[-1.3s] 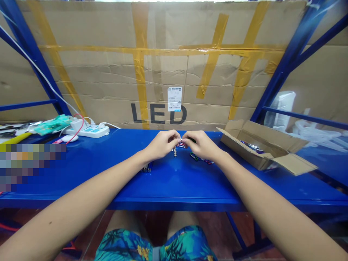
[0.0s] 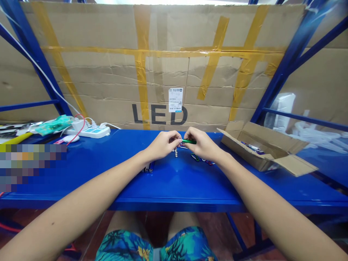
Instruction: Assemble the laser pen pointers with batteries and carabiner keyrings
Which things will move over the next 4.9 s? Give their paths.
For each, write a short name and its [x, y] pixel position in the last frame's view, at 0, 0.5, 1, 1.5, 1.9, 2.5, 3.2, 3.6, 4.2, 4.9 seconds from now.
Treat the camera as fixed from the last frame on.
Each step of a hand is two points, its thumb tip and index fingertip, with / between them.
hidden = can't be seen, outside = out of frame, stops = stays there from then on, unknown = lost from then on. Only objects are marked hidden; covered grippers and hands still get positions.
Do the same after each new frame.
green laser pen: [187, 141] [188, 142] [193, 147] [194, 147] [190, 142] [187, 141] [186, 143] [187, 147] stops
left hand: [181, 141]/[182, 143] [184, 142]/[183, 145] [184, 145]/[187, 147] [186, 142]/[188, 144] [184, 145]/[182, 144] [181, 142]/[181, 146] [184, 143]/[183, 148] [184, 147]/[182, 152] [184, 149]/[182, 152] [184, 150]/[182, 154]
right hand: [184, 143]/[187, 141] [183, 144]/[186, 145] [186, 146]/[193, 147] [186, 141]/[193, 145] [182, 144]/[182, 145] [187, 142]/[184, 143] [188, 143]/[184, 148] [186, 146]/[187, 152] [187, 147]/[188, 152] [187, 148]/[189, 153]

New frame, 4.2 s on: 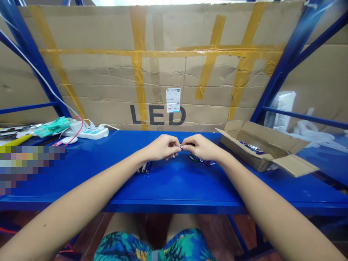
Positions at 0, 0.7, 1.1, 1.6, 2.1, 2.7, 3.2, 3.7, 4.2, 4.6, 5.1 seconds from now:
green laser pen: [186, 146] [186, 148] [202, 130] [194, 131] [194, 131] [184, 137] [185, 138] [186, 139] [192, 135] [191, 136] [189, 137]
green carabiner keyring: [193, 158] [193, 158] [193, 158] [192, 159] [193, 156] [178, 134] [180, 139] stops
left hand: [181, 150]/[179, 152] [181, 151]/[179, 154] [186, 152]/[189, 151] [189, 162]/[191, 163] [187, 161]/[192, 162] [181, 135]/[177, 136] [181, 143]/[181, 142] [180, 140]/[178, 148] [182, 140]/[182, 139] [180, 141]/[179, 146] [180, 141]/[178, 149]
right hand: [184, 147]/[185, 153] [184, 149]/[187, 154] [192, 133]/[194, 132] [188, 135]/[193, 138] [188, 135]/[191, 136] [181, 137]/[185, 141] [181, 138]/[187, 144] [182, 134]/[185, 143] [181, 137]/[187, 142] [182, 137]/[186, 142] [181, 137]/[183, 143]

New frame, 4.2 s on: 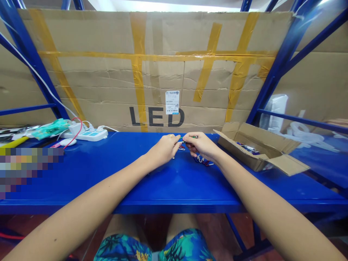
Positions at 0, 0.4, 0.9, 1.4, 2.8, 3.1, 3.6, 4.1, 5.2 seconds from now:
green laser pen: [191, 137] [190, 137] [189, 139] [184, 138] [188, 131] [197, 130] [182, 141] stops
green carabiner keyring: [181, 141] [179, 140] [178, 140] [175, 135] [177, 135] hidden hidden hidden hidden
left hand: [181, 142]/[182, 141] [180, 143]/[179, 147] [180, 142]/[177, 151] [175, 134]/[174, 142] [180, 137]/[179, 144] [176, 130]/[179, 135] [157, 119]/[174, 126] [157, 119]/[175, 127] [159, 120]/[177, 130]
right hand: [180, 139]/[186, 143] [181, 139]/[185, 144] [180, 139]/[183, 144] [184, 137]/[186, 137] [187, 129]/[189, 130] [191, 124]/[195, 130] [182, 140]/[187, 145] [183, 142]/[186, 145] [185, 144]/[183, 145]

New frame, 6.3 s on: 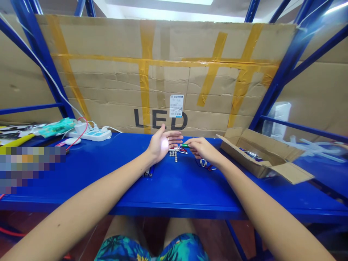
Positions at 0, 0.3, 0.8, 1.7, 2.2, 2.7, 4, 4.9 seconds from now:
green laser pen: [185, 146] [185, 146] [186, 145] [186, 145] [184, 141] [177, 136] [173, 140] [174, 144]
left hand: [164, 123]/[181, 134] [164, 123]/[181, 134] [164, 123]/[181, 134] [164, 122]/[180, 133] [175, 131]/[181, 135] [173, 138]/[173, 135] [169, 139]/[169, 139] [169, 143]/[171, 143]
right hand: [188, 146]/[186, 148] [188, 147]/[186, 149] [188, 144]/[188, 149] [189, 144]/[184, 147] [185, 143]/[179, 143] [183, 139]/[182, 135] [185, 142]/[182, 142] [186, 145]/[182, 146]

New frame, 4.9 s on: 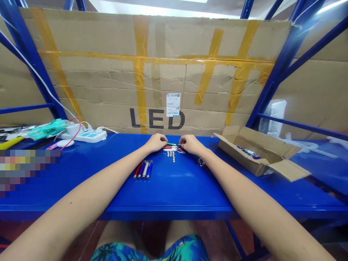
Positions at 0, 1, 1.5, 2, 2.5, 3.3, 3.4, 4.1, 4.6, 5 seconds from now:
blue laser pen: [150, 170] [150, 170] [150, 170] [150, 170] [158, 167] [189, 152] [188, 151] [185, 148] [184, 149] [183, 146]
small silver end cap: [148, 177] [148, 177] [148, 177] [148, 177] [158, 177] [167, 169] stops
left hand: [167, 143]/[168, 143] [166, 141]/[167, 143] [160, 139]/[162, 141] [152, 156]/[153, 158] [155, 161]/[153, 160] [172, 154]/[173, 156] [174, 156]/[175, 159] [170, 156]/[175, 159] [170, 159]/[172, 162] [168, 163]/[169, 164]
right hand: [184, 145]/[180, 145] [183, 144]/[179, 147] [183, 143]/[179, 146] [156, 165]/[148, 167] [152, 169]/[162, 170] [189, 150]/[191, 153] [188, 150]/[189, 153] [187, 151]/[186, 151] [186, 153]/[185, 153] [183, 148]/[182, 146]

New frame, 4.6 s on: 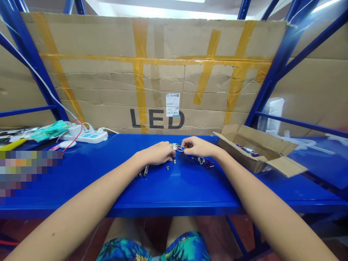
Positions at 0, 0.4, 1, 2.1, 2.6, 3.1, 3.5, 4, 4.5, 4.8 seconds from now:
silver button battery: [172, 158] [171, 160] [177, 143] hidden hidden hidden hidden hidden hidden hidden
silver button battery: [174, 158] [174, 158] [174, 158] [174, 159] [178, 145] hidden hidden hidden hidden hidden
silver button battery: [175, 162] [175, 162] [175, 162] [175, 162] [175, 162] [176, 162] [181, 144] [180, 144] [180, 144] hidden
left hand: [170, 158]/[173, 161] [169, 162]/[169, 163] [177, 143]/[180, 144] [173, 158]/[174, 161] [177, 147]/[180, 148] [175, 163]/[176, 165] [178, 150]/[180, 150] [177, 146]/[181, 145] stops
right hand: [186, 152]/[185, 151] [183, 147]/[182, 145] [180, 148]/[179, 145] [185, 150]/[182, 150] [181, 153]/[179, 151] [185, 150]/[182, 149] [184, 155]/[181, 153] [180, 153]/[178, 151] stops

